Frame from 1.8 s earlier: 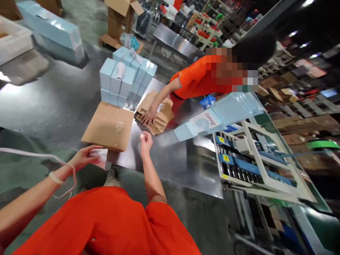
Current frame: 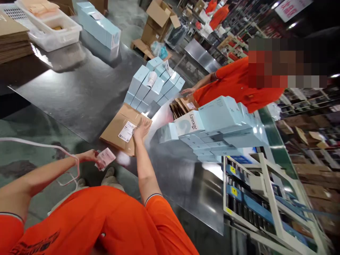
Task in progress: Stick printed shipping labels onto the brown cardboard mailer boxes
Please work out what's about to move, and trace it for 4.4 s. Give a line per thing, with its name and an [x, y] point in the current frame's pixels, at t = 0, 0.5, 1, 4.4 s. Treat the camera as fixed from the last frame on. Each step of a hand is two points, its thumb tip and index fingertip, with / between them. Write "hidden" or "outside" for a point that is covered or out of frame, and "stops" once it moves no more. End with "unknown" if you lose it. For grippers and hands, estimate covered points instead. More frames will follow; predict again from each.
strip of white shipping labels: [106, 158] [107, 158] [108, 159] [110, 164]
flat brown cardboard mailer box: [125, 129] [128, 130] [147, 146] hidden
flat brown cardboard mailer box: hidden hidden [122, 127] [167, 189]
right hand: [137, 128]/[140, 122] [141, 134]/[146, 131] [160, 164]/[159, 161] [154, 166]/[159, 163]

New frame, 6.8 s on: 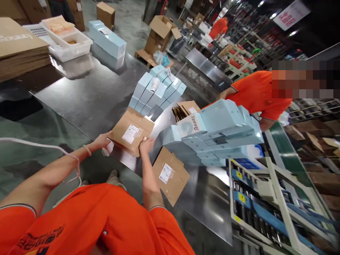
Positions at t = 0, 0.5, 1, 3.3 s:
flat brown cardboard mailer box: [131, 132] [161, 162] [171, 184] hidden
flat brown cardboard mailer box: hidden [130, 132] [130, 132] [166, 165]
right hand: [140, 133]/[143, 132] [172, 176]/[168, 173] [109, 163]/[112, 164] [178, 182]/[177, 180]

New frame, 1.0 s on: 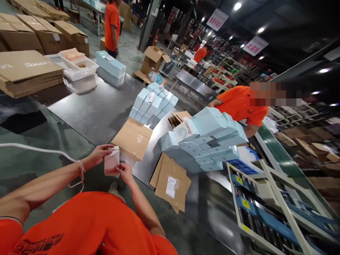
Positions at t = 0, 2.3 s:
strip of white shipping labels: [112, 161] [121, 161]
flat brown cardboard mailer box: [132, 138] [165, 168]
left hand: [115, 150]/[113, 147] [120, 163]/[123, 158]
right hand: [113, 165]/[115, 167] [178, 185]/[178, 184]

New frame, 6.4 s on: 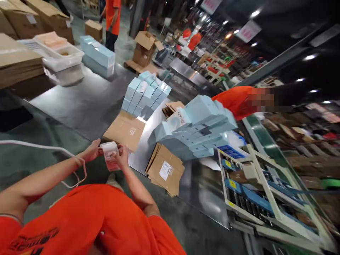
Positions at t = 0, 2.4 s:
flat brown cardboard mailer box: [125, 130] [141, 145]
left hand: [108, 139]/[105, 141] [114, 148]/[115, 146]
right hand: [112, 154]/[116, 149] [156, 158]/[156, 157]

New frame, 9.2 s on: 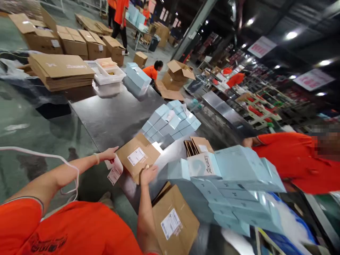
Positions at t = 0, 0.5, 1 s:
flat brown cardboard mailer box: [138, 157] [146, 168] [172, 232]
left hand: [114, 161]/[119, 151] [110, 169]/[120, 164] unknown
right hand: [146, 161]/[144, 163] [159, 182]/[158, 182] [160, 209]/[165, 207]

